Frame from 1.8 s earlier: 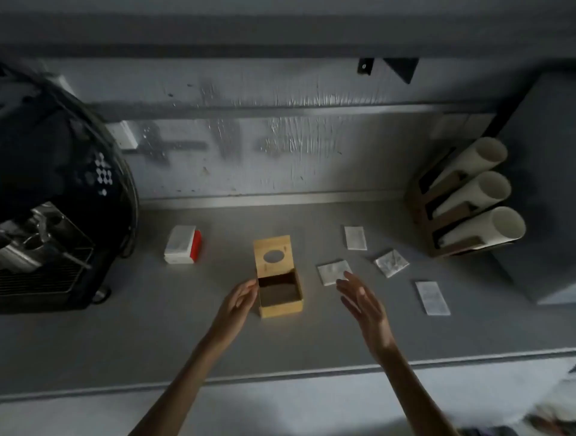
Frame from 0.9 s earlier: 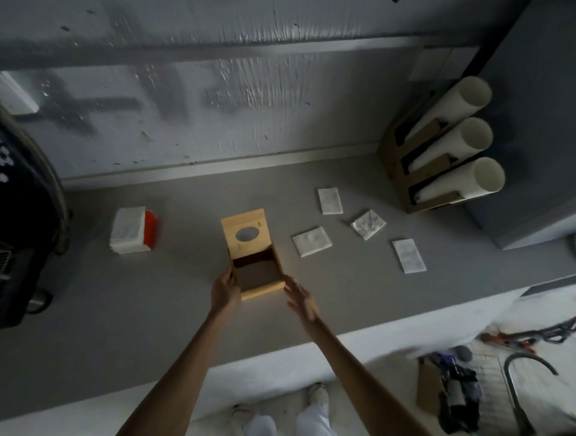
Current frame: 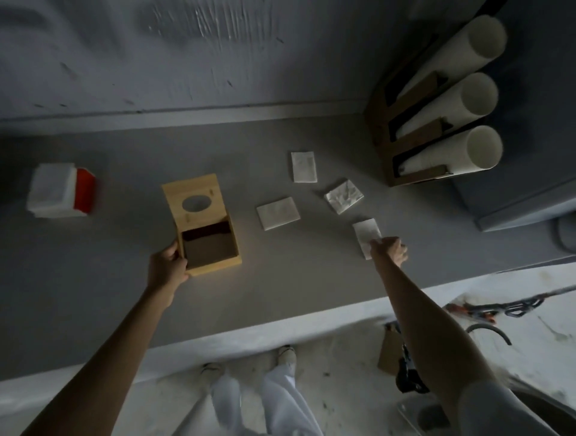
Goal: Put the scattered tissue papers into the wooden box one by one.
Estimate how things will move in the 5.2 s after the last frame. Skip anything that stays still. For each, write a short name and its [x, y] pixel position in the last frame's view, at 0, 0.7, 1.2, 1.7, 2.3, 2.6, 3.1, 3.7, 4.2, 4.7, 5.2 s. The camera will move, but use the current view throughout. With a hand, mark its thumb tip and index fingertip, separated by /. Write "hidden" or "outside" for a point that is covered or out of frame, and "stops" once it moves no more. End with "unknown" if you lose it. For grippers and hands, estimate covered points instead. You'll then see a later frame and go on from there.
folded white tissue: [367, 237] [229, 223] [202, 248] [195, 252] [209, 249] [209, 249] [209, 249] hidden hidden hidden hidden
folded white tissue: [278, 213] [278, 213] [278, 213] [278, 213] [278, 213] [271, 215] [279, 215] [204, 248] [204, 252] [212, 250] [212, 250]
right hand: [374, 243]/[384, 244] [241, 219]/[240, 213] [218, 243]/[212, 237] [202, 253]/[201, 244] [256, 204]/[246, 200] [280, 209]/[275, 204] [277, 215]/[280, 204] [217, 240]/[205, 235] [214, 252]/[211, 244] [214, 242]/[211, 239] [330, 210]/[338, 201]

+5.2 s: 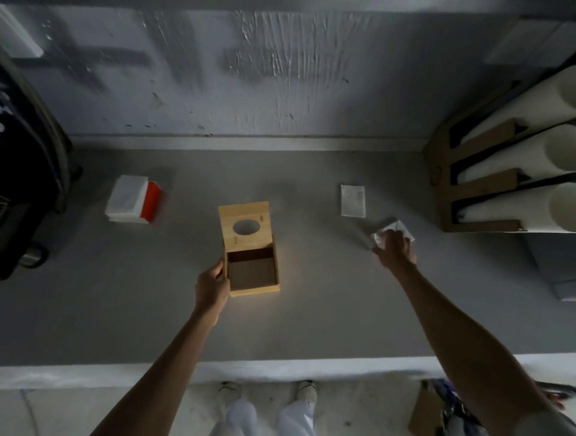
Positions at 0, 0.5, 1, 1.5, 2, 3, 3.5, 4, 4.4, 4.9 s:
crinkled white tissue: [392, 234] [357, 248] [343, 292] [254, 251] [245, 273] [239, 271] [239, 268] [244, 269] stops
left hand: [229, 276]/[227, 257] [227, 278]/[226, 256] [224, 281]/[225, 257] [224, 279]/[231, 258] [221, 283]/[229, 258] [224, 277]/[230, 258] [228, 270]/[236, 257] [229, 269]/[235, 265] [229, 268]/[233, 263] [227, 283]/[223, 264]
right hand: [376, 249]/[385, 240] [371, 244]/[367, 240] [346, 284]/[343, 278] [264, 237]/[261, 235] [252, 258]/[252, 254] [236, 265]/[241, 267] [236, 277]/[236, 270] [232, 283]/[232, 277] [240, 297]/[234, 284] [345, 202]/[350, 198]

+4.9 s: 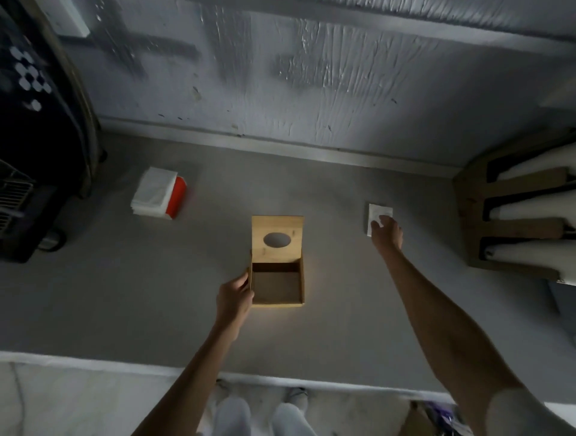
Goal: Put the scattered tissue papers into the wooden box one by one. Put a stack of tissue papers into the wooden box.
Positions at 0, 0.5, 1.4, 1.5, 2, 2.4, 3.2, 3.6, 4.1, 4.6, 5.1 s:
wooden tissue box with lid: [277, 273] [278, 273] [276, 274] [276, 273] [277, 269] [277, 269] [281, 287] stops
folded white tissue: [379, 218] [369, 228] [269, 285] [269, 285] [265, 286] [263, 288] [278, 301] stops
left hand: [249, 293]/[245, 272] [248, 293]/[243, 271] [248, 293]/[251, 273] [248, 292]/[250, 272] [247, 294]/[252, 273] [252, 284]/[257, 280] [258, 292]/[263, 276] [266, 297]/[270, 282] [262, 297]/[264, 278] [150, 248]/[154, 250] [131, 177]/[139, 184]
right hand: [375, 224]/[379, 220] [377, 234]/[378, 232] [280, 280]/[273, 274] [279, 280]/[274, 274] [269, 284]/[266, 274] [261, 282]/[261, 281] [307, 308]/[306, 292] [284, 306]/[296, 290] [289, 309]/[293, 297] [190, 248]/[181, 254] [169, 181]/[165, 196]

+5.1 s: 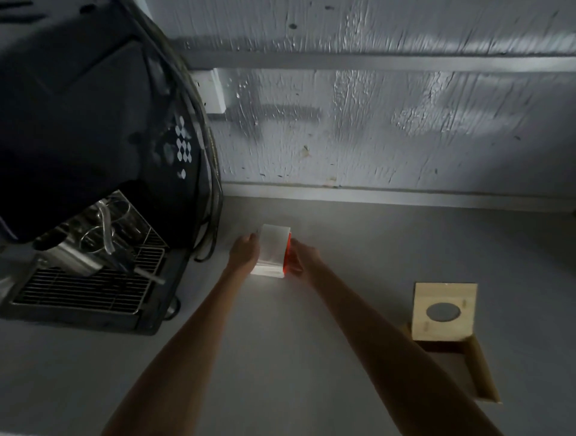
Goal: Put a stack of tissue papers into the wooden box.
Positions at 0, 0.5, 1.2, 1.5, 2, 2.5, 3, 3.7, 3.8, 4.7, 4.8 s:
stack of white tissues: [271, 250] [269, 250] [266, 251] [279, 255] [340, 403] [345, 418] [346, 418] [349, 416] [353, 419] [368, 435] outside
left hand: [253, 235]/[254, 242] [258, 245]/[259, 251] [255, 252]/[257, 251] [270, 260]/[245, 218] [330, 414]/[336, 388] outside/[335, 395] [344, 430]/[342, 397] [336, 423]/[331, 396] [344, 427]/[338, 400] outside/[346, 413] outside/[366, 427]
right hand: [288, 237]/[286, 253] [272, 249]/[276, 257] [267, 261]/[269, 253] [289, 267]/[288, 256] [354, 415]/[345, 388] [360, 434]/[380, 382] [356, 429]/[367, 389] [365, 429]/[374, 397] [365, 429]/[377, 398] outside/[392, 429] outside

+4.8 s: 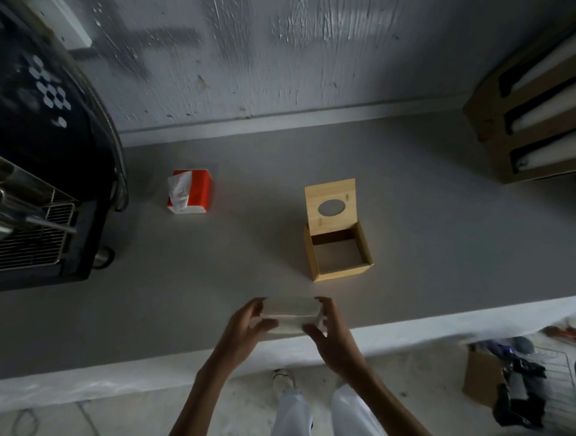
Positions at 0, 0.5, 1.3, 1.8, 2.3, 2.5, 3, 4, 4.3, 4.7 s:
stack of white tissues: [292, 315] [343, 238] [340, 248] stops
left hand: [276, 320]/[274, 304] [320, 239]/[324, 247] [316, 248]/[311, 250] [315, 242]/[311, 246] [326, 254]/[321, 239] [323, 257]/[320, 253] [320, 258]/[316, 250] [327, 260]/[323, 238] [319, 219]/[310, 209] [318, 218]/[327, 206]
right hand: [304, 326]/[311, 303] [357, 237]/[358, 231] [361, 246]/[361, 231] [355, 234]/[360, 229] [358, 249]/[357, 225] [357, 254]/[356, 232] [365, 257]/[361, 238] [359, 250]/[355, 227] [370, 212]/[362, 201] [381, 202]/[355, 203]

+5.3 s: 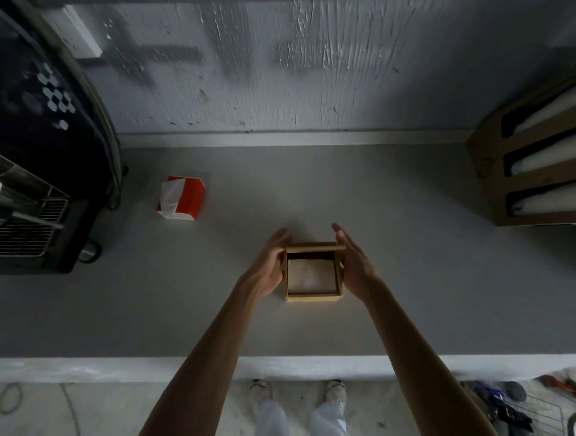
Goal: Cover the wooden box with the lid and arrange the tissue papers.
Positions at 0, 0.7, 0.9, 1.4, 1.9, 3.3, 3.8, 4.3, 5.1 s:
wooden tissue box with lid: [313, 272] [314, 278] [314, 278] [316, 277] [314, 277] [314, 202] [313, 180] [314, 173] [314, 166]
stack of white tissues: [311, 276] [311, 276] [311, 276] [315, 277] [315, 280] [314, 195] [314, 172] [314, 164] hidden
left hand: [300, 238]/[300, 234] [294, 285]/[298, 262] [292, 284]/[298, 262] [293, 284]/[289, 251] [315, 302]/[292, 273] [301, 220]/[301, 210] [299, 196]/[302, 183] [312, 187]/[292, 159] [314, 169]/[293, 158]
right hand: [340, 235]/[331, 231] [334, 274]/[334, 257] [335, 275]/[335, 257] [337, 277]/[340, 252] [319, 299]/[337, 269] [331, 214]/[331, 201] [329, 193]/[329, 180] [330, 181]/[328, 171] [301, 165]/[310, 165]

